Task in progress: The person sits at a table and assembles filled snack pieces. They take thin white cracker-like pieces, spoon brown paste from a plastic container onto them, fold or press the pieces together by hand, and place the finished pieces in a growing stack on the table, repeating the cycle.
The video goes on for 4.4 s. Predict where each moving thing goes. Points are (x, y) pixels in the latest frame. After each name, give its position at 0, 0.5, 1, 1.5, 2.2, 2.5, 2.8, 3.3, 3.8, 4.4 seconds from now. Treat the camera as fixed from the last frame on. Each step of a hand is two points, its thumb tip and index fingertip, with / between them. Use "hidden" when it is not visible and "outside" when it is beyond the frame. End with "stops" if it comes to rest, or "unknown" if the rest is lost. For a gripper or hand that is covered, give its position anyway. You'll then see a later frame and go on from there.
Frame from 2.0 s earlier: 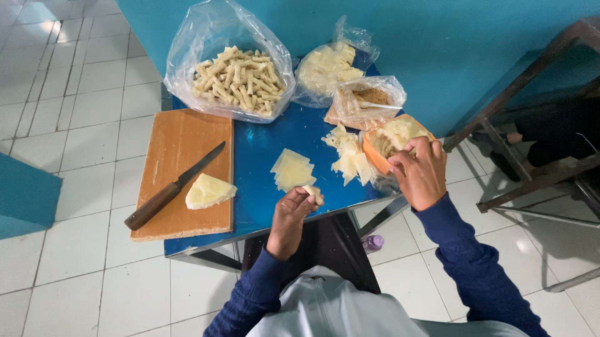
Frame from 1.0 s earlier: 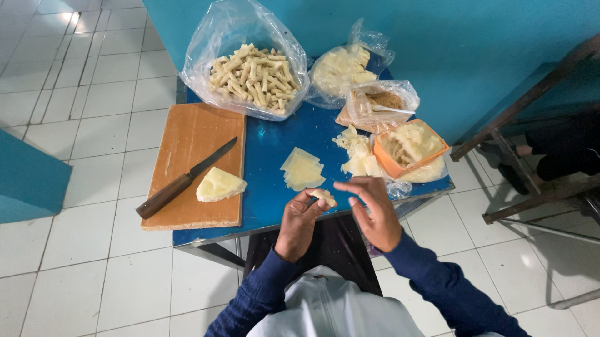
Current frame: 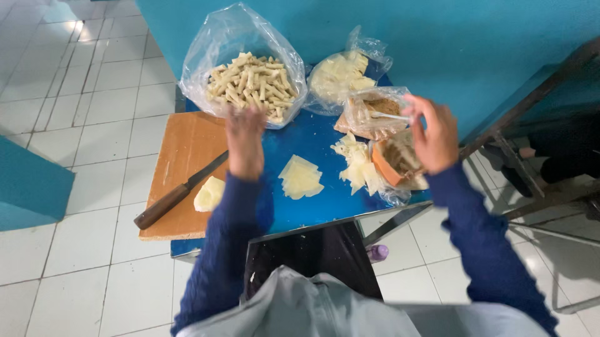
white plastic spoon: (388, 116) (386, 118) (396, 109) (401, 108) (390, 120) (324, 180) (314, 186) (316, 189) (390, 106) (396, 110)
left hand: (251, 111)/(238, 98) (296, 200)/(283, 191) (295, 198)/(286, 191) (293, 196)/(289, 192) (293, 193)/(285, 183) (292, 195)/(281, 180) (293, 195)/(281, 179) (299, 195)/(290, 179) (300, 196)/(296, 184) (298, 194)/(296, 182)
right hand: (414, 116)/(408, 99) (402, 116)/(403, 121) (416, 105)/(418, 103) (417, 108)/(415, 111) (407, 125)/(405, 122) (344, 180)/(341, 178) (336, 190)/(335, 187) (343, 195)/(335, 187) (399, 110)/(400, 110) (325, 192)/(324, 185)

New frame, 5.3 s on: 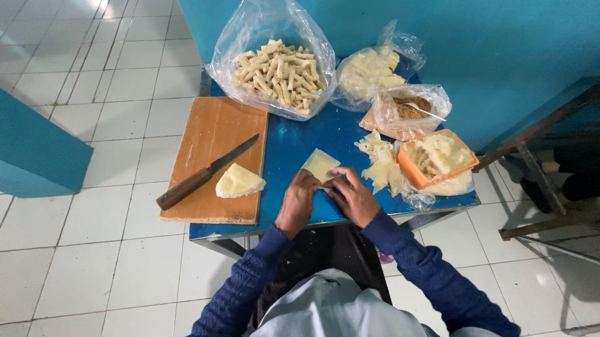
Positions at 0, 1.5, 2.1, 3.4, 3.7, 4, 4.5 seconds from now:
thin pastry wrapper: (323, 180) (320, 197) (315, 203) (315, 175) (274, 32) stops
left hand: (315, 186)/(319, 184) (320, 204)/(318, 199) (314, 211)/(313, 203) (288, 184)/(291, 171) (292, 184)/(289, 173) (305, 180)/(294, 174) (306, 179)/(300, 177)
right hand: (330, 194)/(329, 185) (324, 201)/(323, 197) (323, 208)/(324, 201) (318, 179)/(310, 171) (341, 41)/(333, 35) (421, 95)/(418, 99) (435, 105)/(433, 106)

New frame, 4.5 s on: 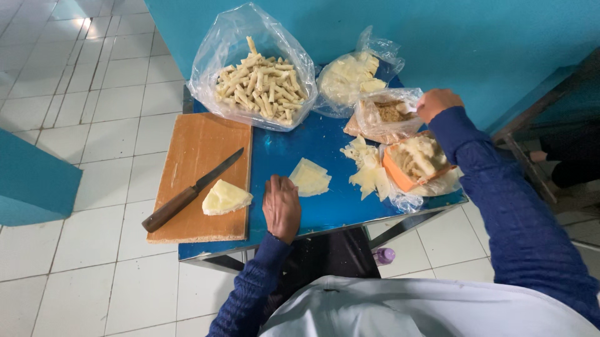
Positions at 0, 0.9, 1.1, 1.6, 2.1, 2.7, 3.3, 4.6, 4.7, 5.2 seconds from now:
white plastic spoon: (412, 110) (412, 106) (413, 109) (340, 166) (324, 181) (376, 135) (406, 117) stops
left hand: (296, 188)/(290, 186) (296, 188)/(294, 181) (296, 189)/(292, 179) (298, 184)/(289, 171) (298, 190)/(289, 170) (299, 191)/(292, 168) (302, 189)/(291, 168) (312, 196)/(309, 181) (311, 192)/(309, 181) (307, 181)/(309, 179)
right hand: (419, 104)/(417, 106) (408, 103)/(413, 103) (418, 106)/(417, 106) (357, 168)/(351, 167) (341, 182)/(338, 178) (394, 142)/(394, 141) (329, 184)/(332, 178) (323, 179)/(324, 178) (321, 177)/(323, 176) (321, 185)/(315, 179)

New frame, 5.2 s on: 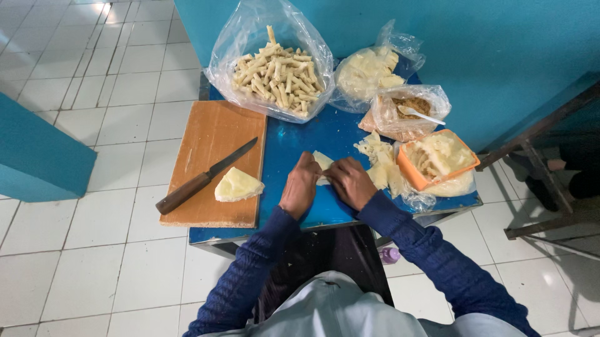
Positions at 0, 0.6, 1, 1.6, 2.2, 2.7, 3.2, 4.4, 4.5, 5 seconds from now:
white plastic spoon: (422, 116) (422, 116) (422, 116) (422, 116) (422, 116) (422, 116) (422, 102) (341, 155) (333, 165) (331, 174)
thin pastry wrapper: (323, 171) (322, 168) (321, 169) (321, 158) (341, 138) hidden hidden hidden hidden hidden
left hand: (317, 175)/(319, 173) (319, 172)/(317, 171) (316, 173)/(316, 169) (310, 175)/(303, 167) (311, 174)/(303, 167) (311, 177)/(306, 174) (310, 175)/(309, 172) (313, 178)/(309, 161) stops
right hand: (330, 180)/(325, 173) (326, 171)/(326, 167) (326, 173)/(326, 167) (335, 163)/(319, 143) (339, 130)/(334, 119) (417, 90)/(414, 93) (438, 100)/(429, 106) (354, 155)/(351, 155) (346, 162)/(345, 162) (354, 173)/(344, 167)

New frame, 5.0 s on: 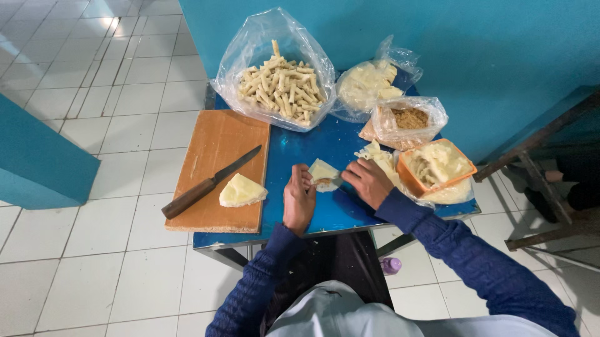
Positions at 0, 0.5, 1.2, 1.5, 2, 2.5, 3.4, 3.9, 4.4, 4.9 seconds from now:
white plastic spoon: (332, 182) (413, 117) (412, 123) stops
left hand: (315, 186)/(308, 167) (318, 183)/(312, 167) (322, 194)/(317, 174) (323, 194)/(319, 175) (324, 194)/(321, 177) (324, 190)/(322, 180) (317, 180)/(319, 178) stops
right hand: (355, 181)/(345, 175) (422, 118)/(426, 121) (341, 179)/(346, 177) (341, 180)/(345, 176) (337, 181)/(334, 173) (332, 175)/(335, 173) (326, 181)/(327, 176) (324, 184)/(327, 173) (326, 182)/(328, 173) (328, 177)/(329, 170)

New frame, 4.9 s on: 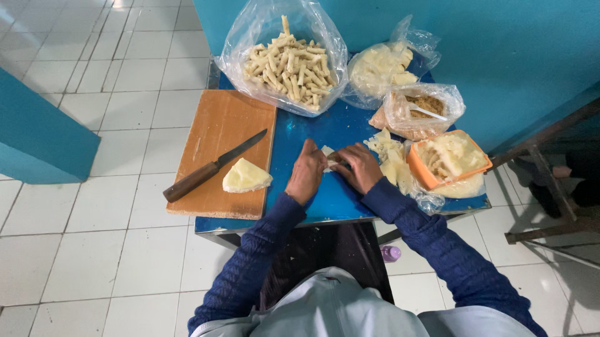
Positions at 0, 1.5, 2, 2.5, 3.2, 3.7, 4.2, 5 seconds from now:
white plastic spoon: (427, 112) (427, 112) (427, 112) (419, 108) (432, 109) (357, 161) (338, 192) (416, 113)
thin pastry wrapper: (330, 165) (347, 145) hidden hidden hidden hidden hidden hidden
thin pastry wrapper: hidden (332, 159) (337, 156) (328, 184) stops
left hand: (323, 164)/(323, 163) (315, 164)/(311, 160) (331, 152)/(325, 152) (312, 178)/(309, 179) (309, 191)/(305, 182) (310, 192)/(305, 182) (315, 188)/(311, 180) (320, 195)/(318, 182)
right hand: (333, 165)/(334, 157) (346, 144)/(342, 137) (406, 68)/(397, 67) (427, 112)/(428, 113) (446, 111)/(449, 109) (380, 163)/(378, 161) (368, 197)/(359, 190) (420, 120)/(413, 117)

